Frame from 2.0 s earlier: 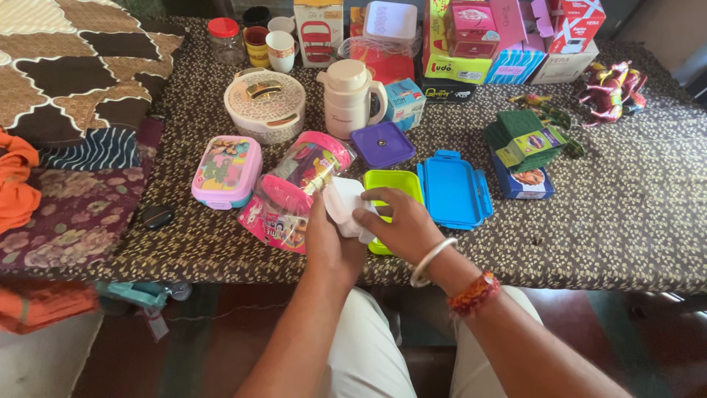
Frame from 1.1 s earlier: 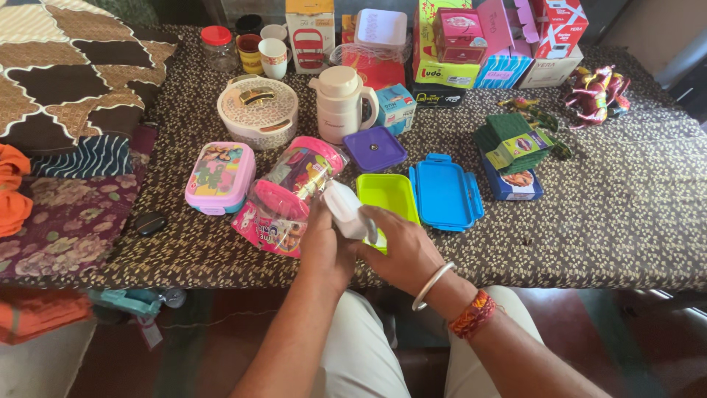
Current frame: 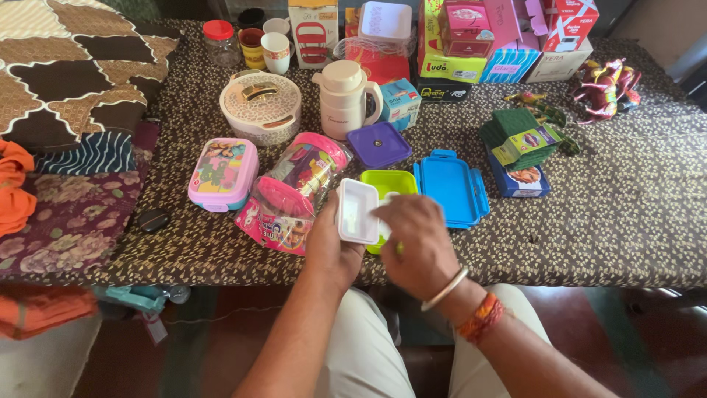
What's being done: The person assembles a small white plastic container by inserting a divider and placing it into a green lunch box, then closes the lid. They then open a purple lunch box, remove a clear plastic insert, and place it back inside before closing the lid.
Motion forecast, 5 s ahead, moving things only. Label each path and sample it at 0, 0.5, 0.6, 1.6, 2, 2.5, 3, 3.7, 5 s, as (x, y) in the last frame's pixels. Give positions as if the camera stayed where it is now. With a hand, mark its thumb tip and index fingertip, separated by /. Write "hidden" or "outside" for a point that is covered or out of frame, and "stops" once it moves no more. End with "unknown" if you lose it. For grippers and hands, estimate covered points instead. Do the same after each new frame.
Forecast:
small white plastic container: (358, 211) (355, 181) (350, 178) (354, 182) (345, 199) (335, 199) (337, 199) (348, 191) (354, 203)
left hand: (330, 193)/(350, 186) (343, 189)/(349, 160) (333, 187)/(336, 159) (334, 188)/(348, 160) (301, 184)/(343, 171) (291, 179)/(335, 166) (293, 178)/(338, 166) (313, 180)/(351, 173) (326, 180)/(352, 178)
right hand: (396, 241)/(379, 217) (359, 195)/(363, 196) (349, 178)/(341, 182) (361, 208)/(360, 203) (346, 234)/(333, 215) (354, 251)/(333, 226) (358, 250)/(341, 219) (352, 223)/(351, 218) (370, 231)/(357, 189)

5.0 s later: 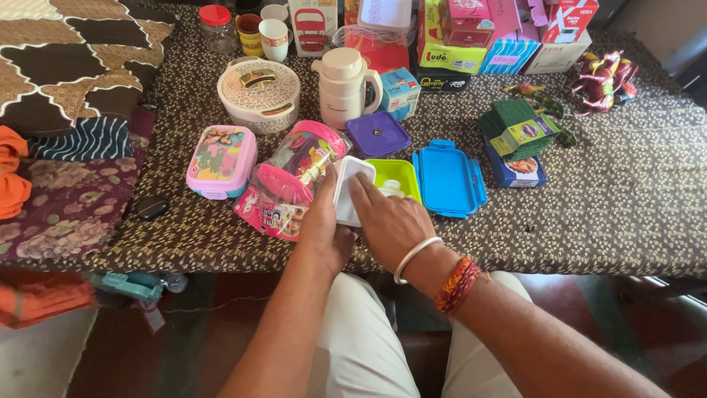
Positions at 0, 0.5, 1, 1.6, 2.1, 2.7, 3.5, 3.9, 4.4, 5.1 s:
small white plastic container: (353, 191) (347, 188) (342, 184) (355, 186) (369, 181) (372, 183) (365, 194) (361, 192) (359, 201) (354, 212)
left hand: (326, 168)/(352, 167) (320, 168)/(343, 169) (312, 170)/(343, 169) (322, 173)/(342, 162) (337, 172)/(353, 168) (349, 176)/(365, 190) (334, 179)/(350, 170) (320, 170)/(341, 177) (333, 172)/(357, 179) (322, 174)/(347, 186)
right hand: (370, 219)/(357, 178) (376, 216)/(355, 180) (344, 233)/(331, 211) (366, 196)/(365, 185) (400, 163)/(387, 167) (388, 171)/(382, 162) (357, 205)/(360, 174) (363, 228)/(341, 192) (354, 228)/(361, 179) (360, 245)/(344, 196)

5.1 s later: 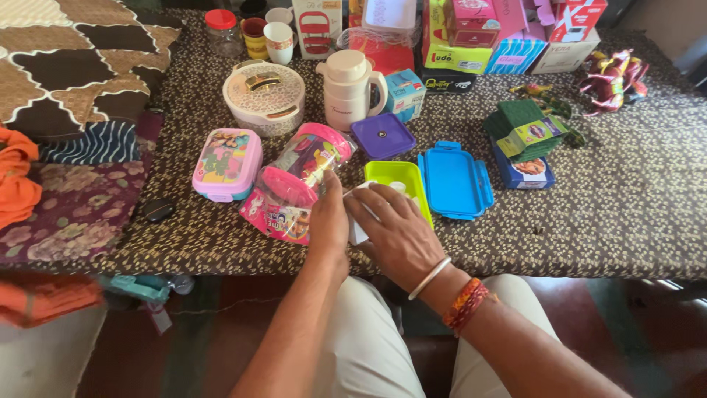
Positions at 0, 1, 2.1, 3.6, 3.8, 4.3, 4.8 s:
small white plastic container: (359, 214) (373, 182) (363, 197) (359, 195) (360, 196) (361, 203) (370, 204)
left hand: (327, 176)/(352, 188) (330, 173)/(343, 162) (342, 180)/(373, 183) (326, 184)/(357, 174) (334, 192)/(357, 177) (326, 173)/(375, 181) (347, 186)/(364, 173)
right hand: (366, 248)/(349, 198) (381, 201)/(389, 188) (355, 227)/(354, 222) (364, 208)/(364, 204) (368, 202)/(368, 199) (369, 214)/(368, 209) (370, 205)/(373, 203)

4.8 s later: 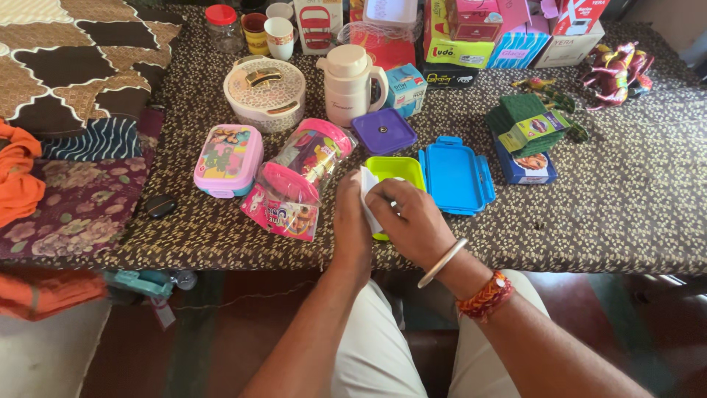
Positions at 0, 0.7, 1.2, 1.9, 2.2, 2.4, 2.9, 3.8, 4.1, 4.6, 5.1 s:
small white plastic container: (370, 199) (358, 191) (369, 202) (379, 185) (371, 195) (376, 191) (370, 181) (392, 187) (363, 186) (350, 215) (355, 216)
left hand: (348, 182)/(365, 168) (321, 166)/(354, 157) (348, 185)/(377, 184) (361, 179)/(364, 160) (344, 175)/(383, 179) (354, 176)/(382, 177) (356, 180)/(364, 160) (384, 184)/(376, 154) (335, 177)/(359, 171) (339, 207)/(342, 200) (355, 202)/(353, 200)
right hand: (371, 200)/(373, 199) (376, 205)/(379, 203) (370, 206)/(372, 201) (386, 187)/(388, 183) (375, 215)/(379, 213) (382, 213)/(384, 210) (386, 201)/(386, 198) (400, 148)/(391, 154) (400, 166)/(403, 168) (383, 227)/(392, 214) (401, 206)/(398, 203)

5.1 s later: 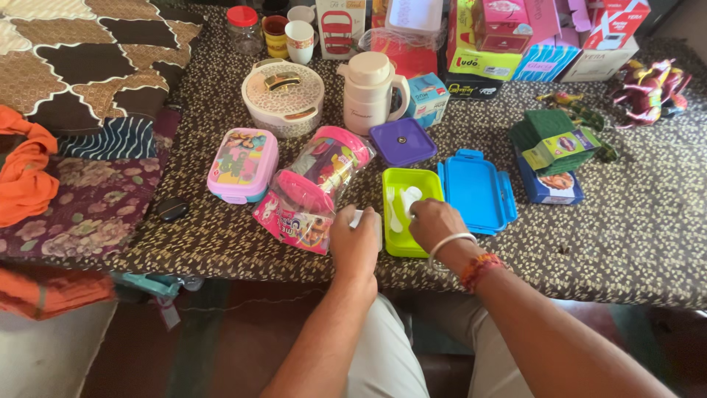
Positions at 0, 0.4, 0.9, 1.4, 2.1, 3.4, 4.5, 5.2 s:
small white plastic container: (369, 229) (365, 228) (359, 226) (359, 226) (359, 226) (359, 226) (359, 226) (384, 210)
white plastic lid with clip flaps: (412, 203) (409, 212) (407, 207) (406, 206) (424, 203) (441, 224) (426, 202) (444, 206)
left hand: (370, 213)/(367, 210) (377, 199)/(384, 195) (371, 191)/(394, 187) (368, 193)/(393, 183) (393, 204)/(395, 186) (386, 204)/(378, 183) (350, 245)/(349, 241) (396, 221)/(378, 211)
right hand: (416, 219)/(413, 215) (443, 200)/(432, 194) (400, 237)/(391, 194) (401, 238)/(414, 161) (403, 244)/(376, 191) (424, 195)/(416, 187) (431, 189)/(421, 186) (432, 186)/(421, 183)

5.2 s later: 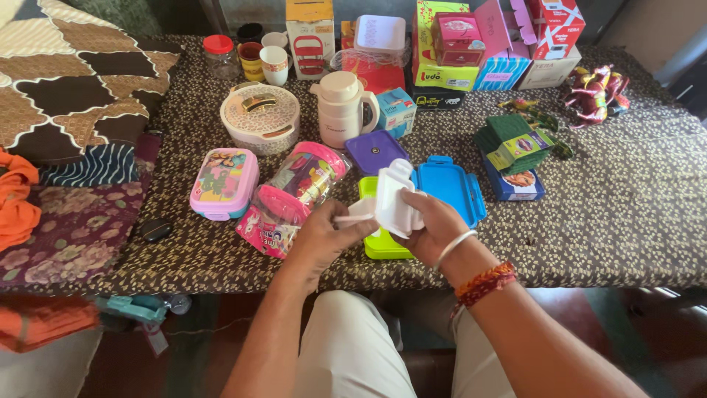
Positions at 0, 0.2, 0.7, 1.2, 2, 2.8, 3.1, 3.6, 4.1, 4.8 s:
small white plastic container: (358, 214) (349, 203) (366, 210) (365, 202) (371, 207) (375, 206) (377, 209) (380, 211) (378, 211) (385, 214)
white plastic lid with clip flaps: (397, 200) (398, 205) (410, 185) (376, 201) (383, 209) (391, 208) (391, 209) (394, 211) stops
left hand: (373, 226)/(356, 218) (360, 210)/(336, 179) (372, 215)/(361, 186) (376, 219)/(366, 180) (377, 229)/(377, 184) (382, 221)/(371, 180) (383, 218)/(376, 183) (383, 219)/(381, 186) (385, 219)/(377, 184) (389, 223)/(380, 191)
right hand: (406, 191)/(395, 190) (408, 198)/(396, 196) (439, 175)/(421, 172) (376, 213)/(377, 187) (388, 226)/(389, 194) (396, 229)/(397, 196) (396, 228)/(393, 194) stops

